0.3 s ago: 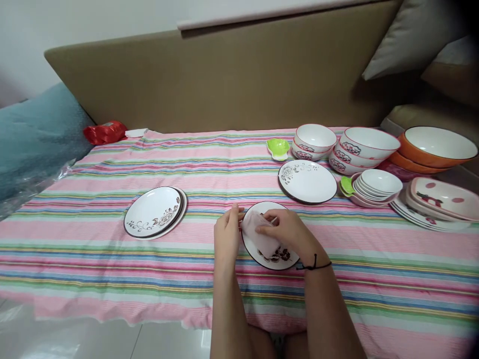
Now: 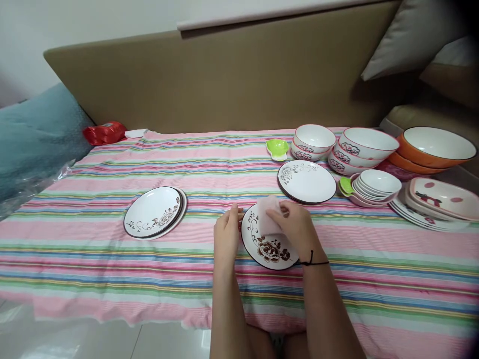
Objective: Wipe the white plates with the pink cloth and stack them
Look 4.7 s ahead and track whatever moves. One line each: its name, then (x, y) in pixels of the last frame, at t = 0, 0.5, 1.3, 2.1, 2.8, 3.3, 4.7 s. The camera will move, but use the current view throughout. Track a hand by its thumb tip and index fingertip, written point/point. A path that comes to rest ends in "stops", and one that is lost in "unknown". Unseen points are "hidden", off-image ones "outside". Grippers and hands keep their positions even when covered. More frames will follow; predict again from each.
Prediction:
pink cloth: (269, 215) (257, 231) (264, 243) (276, 256) (295, 246) (275, 246) (294, 266)
right hand: (270, 211)/(272, 213) (257, 223)/(258, 223) (263, 236)/(262, 238) (270, 245)/(269, 245) (287, 235)/(286, 235) (271, 236)/(271, 237) (280, 247)/(286, 254)

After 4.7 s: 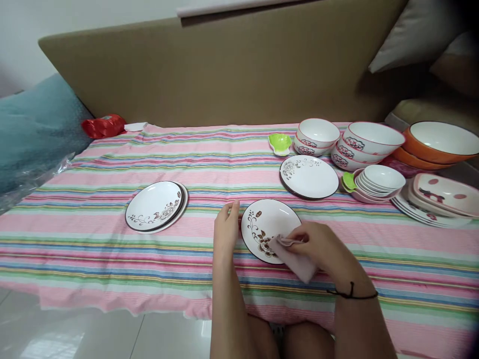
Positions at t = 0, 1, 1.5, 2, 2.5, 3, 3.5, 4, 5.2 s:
pink cloth: (294, 259) (295, 231) (266, 208) (266, 222) (232, 219) (236, 216) (255, 220) stops
white plate with large brown flower: (272, 231) (274, 231) (274, 231) (274, 231) (271, 231) (280, 228) (317, 184) (318, 179) (309, 175)
left hand: (238, 199)/(242, 205) (238, 197)/(241, 203) (269, 207)/(264, 200) (261, 202)/(261, 210) (221, 206)/(220, 208) (232, 202)/(231, 208) (253, 206)/(244, 200) (304, 196)/(292, 184) (307, 198)/(291, 186)
right hand: (281, 241)/(286, 248) (294, 217)/(295, 220) (267, 200)/(263, 198) (270, 196)/(264, 200) (294, 224)/(296, 231) (305, 213)/(300, 216) (336, 198)/(337, 202) (328, 192)/(331, 195) (306, 194)/(328, 187)

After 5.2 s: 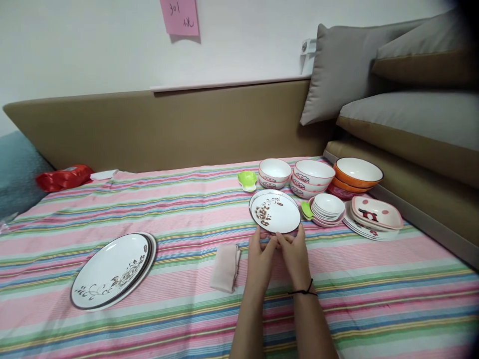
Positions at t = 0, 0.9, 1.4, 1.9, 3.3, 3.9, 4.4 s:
pink cloth: (225, 267) (225, 267) (225, 267) (225, 267) (223, 276) (329, 310) (309, 305)
white plate with fine floral trim: (111, 270) (111, 270) (111, 270) (111, 270) (135, 319) (280, 323) (284, 329)
left hand: (276, 236)/(263, 223) (276, 233)/(263, 222) (273, 233)/(262, 222) (205, 254)/(208, 240) outside/(154, 330) outside/(298, 343) (245, 336)/(242, 309)
right hand: (275, 231)/(295, 220) (275, 232)/(298, 223) (273, 232)/(298, 223) (268, 244)/(269, 234) (219, 284)/(226, 280) (335, 339)/(316, 296) (326, 325)/(315, 310)

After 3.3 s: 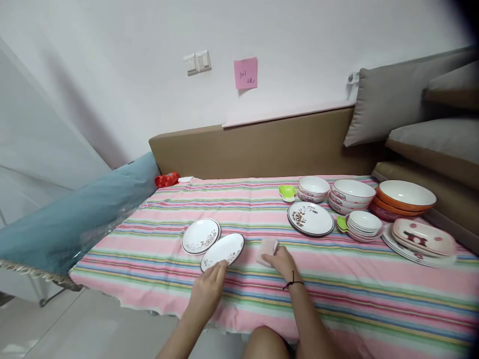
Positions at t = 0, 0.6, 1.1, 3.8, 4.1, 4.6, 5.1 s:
pink cloth: (267, 250) (343, 278) (330, 280) (311, 282) stops
white plate with fine floral trim: (223, 252) (306, 284) (309, 287) (311, 294) (310, 291) (309, 291) (308, 285)
left hand: (217, 273)/(228, 264) (309, 312)/(320, 307) (281, 287)/(279, 275) (295, 306)/(291, 284) (286, 303)/(287, 283) (283, 295)/(286, 283) (286, 291)/(282, 273)
right hand: (265, 253)/(269, 254) (342, 289)/(336, 273) (342, 294)/(336, 286) (315, 296)/(315, 281) (316, 296)/(314, 280) unknown

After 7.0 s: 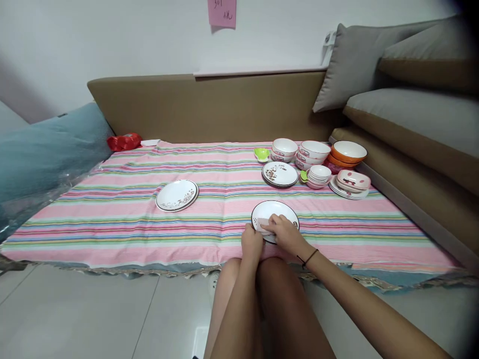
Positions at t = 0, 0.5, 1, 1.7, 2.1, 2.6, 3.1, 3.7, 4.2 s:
pink cloth: (264, 225) (260, 214) (289, 218) (288, 220) (262, 220) (281, 209) (262, 226) (280, 208) (274, 232)
left hand: (257, 232)/(258, 229) (256, 227)/(257, 227) (257, 225)/(255, 217) (256, 224)/(255, 215) (254, 223)/(252, 214) (256, 224)/(256, 217) (254, 223)/(254, 219) stops
right hand: (276, 229)/(261, 226) (268, 221)/(258, 213) (297, 222)/(288, 219) (296, 224)/(288, 222) (269, 223)/(259, 221) (284, 212)/(282, 211) (273, 228)/(263, 227) (286, 210)/(281, 207) (288, 235)/(270, 235)

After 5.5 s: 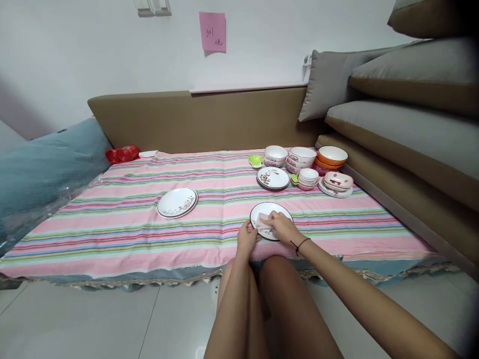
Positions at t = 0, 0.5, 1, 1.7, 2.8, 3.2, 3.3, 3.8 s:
pink cloth: (263, 221) (267, 207) (279, 232) (264, 213) (252, 222) (264, 239) (273, 245) (291, 214)
left hand: (258, 229)/(253, 220) (259, 230)/(257, 220) (259, 229)/(258, 221) (261, 228)/(258, 219) (245, 219)/(252, 221) (255, 222)/(249, 221) (262, 229)/(250, 219) (262, 231)/(254, 217)
right hand: (277, 226)/(262, 221) (274, 216)/(268, 206) (287, 230)/(276, 234) (270, 220)/(263, 209) (261, 224)/(250, 222) (269, 240)/(259, 239) (277, 242)/(267, 242) (290, 211)/(284, 217)

